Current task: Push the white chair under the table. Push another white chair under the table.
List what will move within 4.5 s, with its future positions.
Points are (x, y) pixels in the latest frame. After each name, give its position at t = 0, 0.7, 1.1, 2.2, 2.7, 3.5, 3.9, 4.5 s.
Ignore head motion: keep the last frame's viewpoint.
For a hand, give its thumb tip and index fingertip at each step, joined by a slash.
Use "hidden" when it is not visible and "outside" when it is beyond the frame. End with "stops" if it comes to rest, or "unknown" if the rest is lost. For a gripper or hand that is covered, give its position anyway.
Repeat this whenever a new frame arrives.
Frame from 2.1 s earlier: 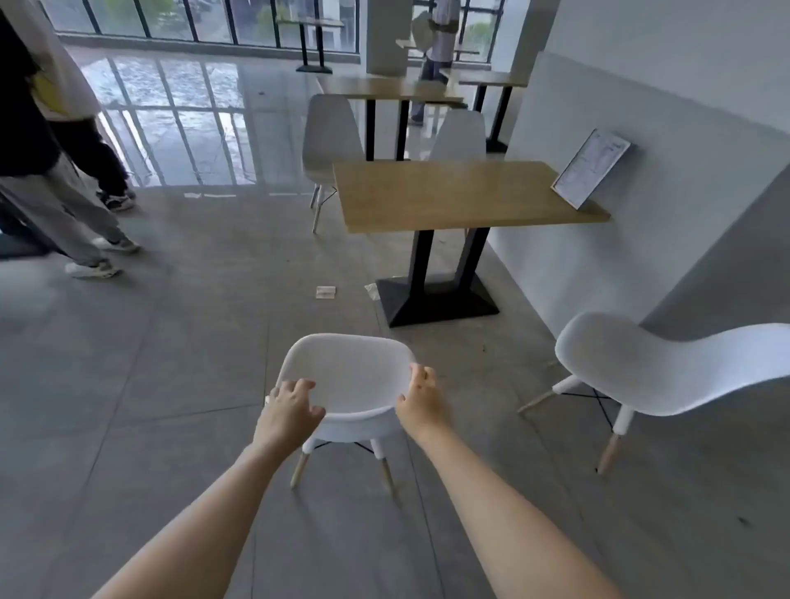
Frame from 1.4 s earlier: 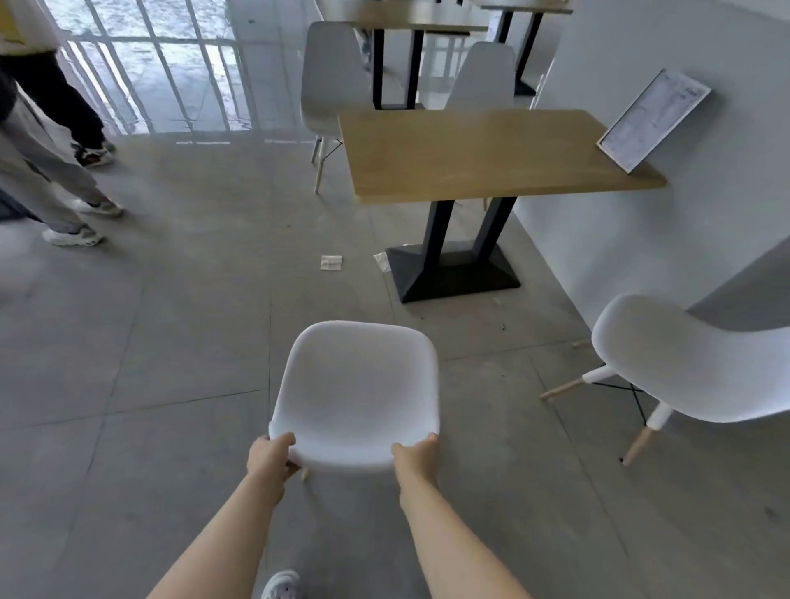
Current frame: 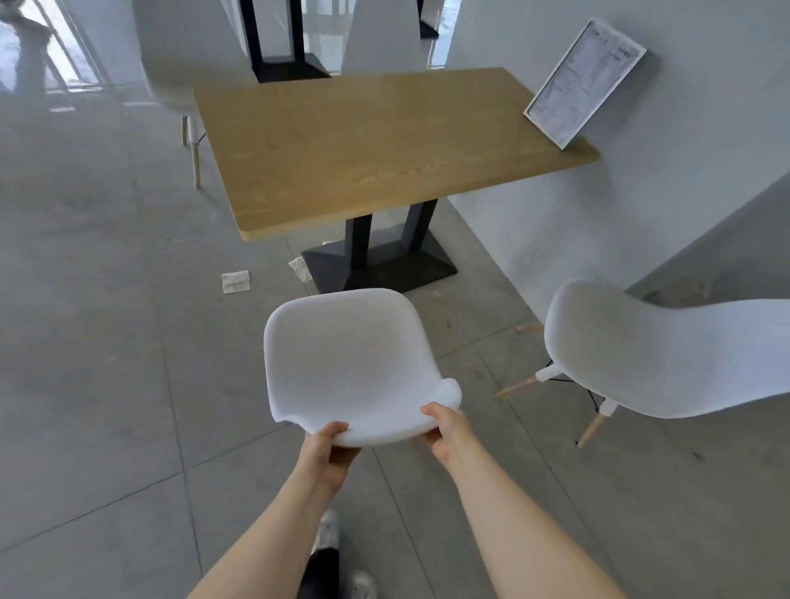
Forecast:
white chair with wooden legs: (355, 368) (371, 311) stops
white chair with wooden legs: (648, 358) (648, 358) (648, 358) (648, 358) (648, 358) (644, 345) (627, 343) (559, 308)
left hand: (349, 427)/(339, 411) (394, 330)/(381, 326) (389, 319)/(380, 315) (716, 450)/(703, 436) outside outside outside (709, 312)/(675, 310)
right hand: (419, 412)/(420, 397) (446, 314)/(445, 310) (444, 305)/(445, 299) (752, 398)/(742, 389) outside outside outside (728, 299)/(732, 291)

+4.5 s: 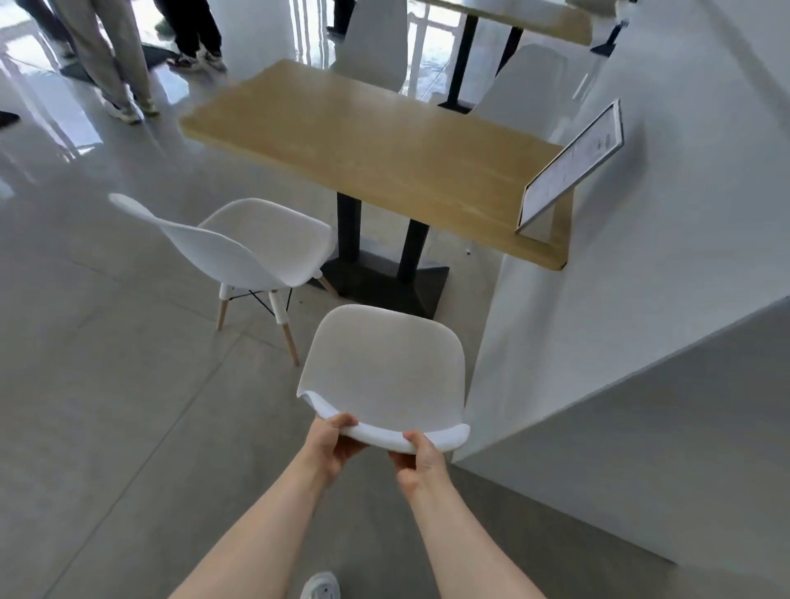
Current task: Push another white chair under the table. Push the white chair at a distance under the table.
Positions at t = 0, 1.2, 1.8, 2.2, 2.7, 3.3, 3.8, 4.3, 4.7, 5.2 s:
white chair with wooden legs: (385, 377) (406, 319) (418, 318) stops
left hand: (358, 424)/(352, 401) (370, 284)/(369, 278) (101, 206)/(116, 209) outside/(9, 136) (9, 31)/(20, 32) outside outside outside outside outside
right hand: (398, 436)/(409, 430) (408, 305)/(415, 305) (214, 248)/(213, 249) (130, 163)/(121, 160) (110, 64)/(102, 57) (181, 11)/(176, 6) outside outside outside outside

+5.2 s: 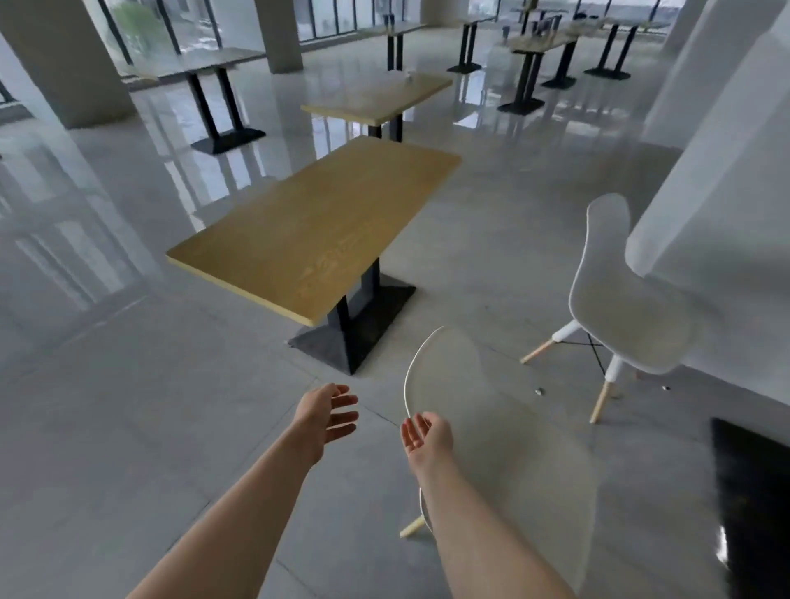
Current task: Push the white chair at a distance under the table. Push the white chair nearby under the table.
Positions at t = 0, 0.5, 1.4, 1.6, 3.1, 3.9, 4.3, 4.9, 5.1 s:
white chair with wooden legs: (506, 457) (506, 457) (542, 460) (584, 466) (759, 546) (766, 568) stops
left hand: (335, 386)/(352, 391) (401, 327)/(407, 334) (508, 356)/(518, 355) (551, 364)/(560, 363) (766, 429)/(771, 431) (634, 240)/(636, 245) (614, 193)/(617, 196) (620, 195)/(622, 198) (619, 197)/(624, 201)
right hand: (424, 420)/(416, 417) (412, 386)/(408, 385) (486, 402)/(496, 407) (537, 413)/(551, 419) (778, 500)/outside (654, 302)/(651, 313) (619, 245)/(616, 255) (603, 237)/(603, 243) (604, 217)/(606, 217)

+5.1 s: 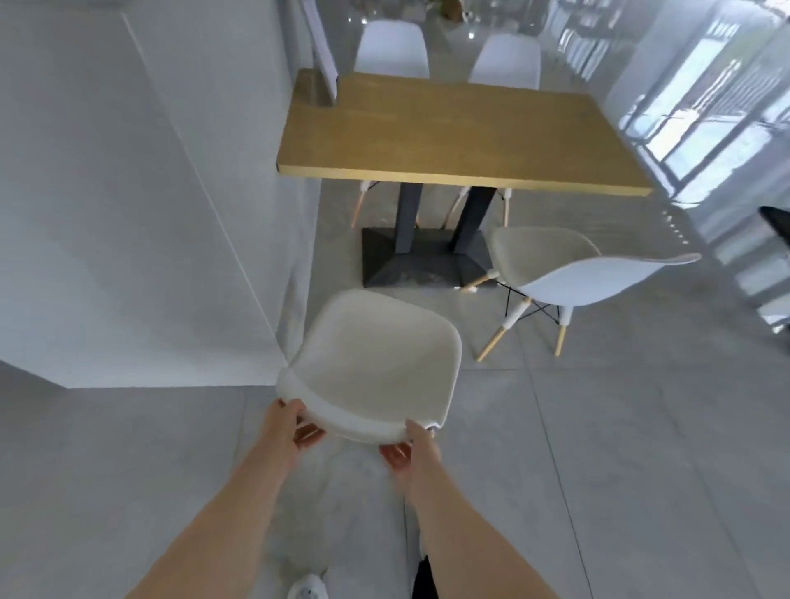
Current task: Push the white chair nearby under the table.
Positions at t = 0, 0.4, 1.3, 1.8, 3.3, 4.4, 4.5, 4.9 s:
white chair with wooden legs: (562, 272) (562, 272) (562, 272) (562, 272) (562, 272) (581, 258) (583, 255) (589, 246)
white chair with wooden legs: (374, 366) (373, 366) (398, 298) (408, 264) (429, 234) (460, 231) stops
left hand: (307, 410)/(305, 399) (311, 385)/(311, 391) (384, 310)/(381, 304) (402, 269)/(395, 256) (440, 248)/(439, 242) (465, 254)/(460, 247) stops
right hand: (398, 425)/(400, 423) (362, 423)/(373, 408) (436, 313)/(438, 305) (447, 270)/(447, 264) (589, 256)/(578, 264) (614, 264)/(617, 261) stops

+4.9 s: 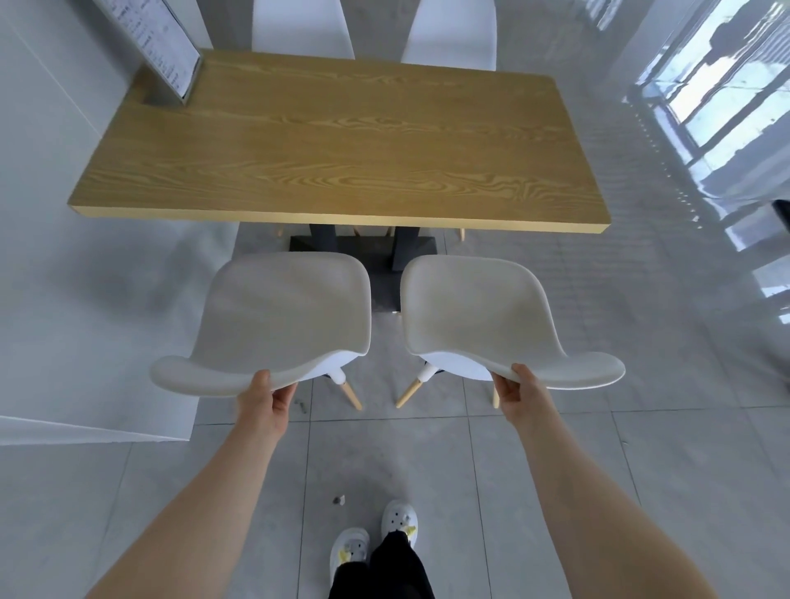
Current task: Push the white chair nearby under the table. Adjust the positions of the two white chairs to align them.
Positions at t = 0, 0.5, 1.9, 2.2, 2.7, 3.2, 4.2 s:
white chair with wooden legs: (489, 324) (511, 319) stops
left hand: (275, 368)/(269, 357) (347, 366)/(356, 370) (715, 110)/(731, 106) (677, 62)/(690, 55) outside outside outside
right hand: (508, 364)/(511, 358) (555, 398)/(549, 394) outside (759, 62)/(748, 64) outside outside outside

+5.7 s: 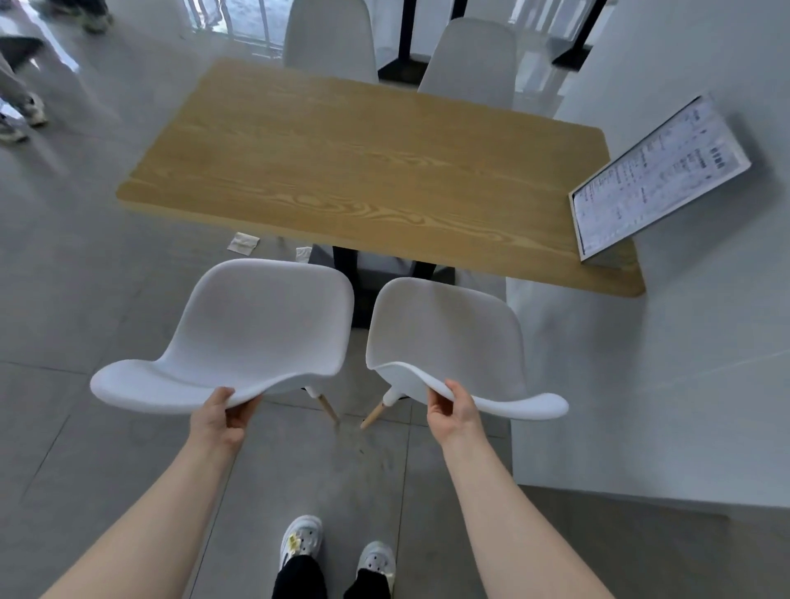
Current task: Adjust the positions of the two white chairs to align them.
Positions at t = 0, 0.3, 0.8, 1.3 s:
white chair with wooden legs: (451, 348) (449, 359) (445, 360) (441, 372)
right hand: (442, 380)/(446, 382) (435, 405)/(438, 404) (432, 399)/(435, 400) (425, 434)/(418, 434)

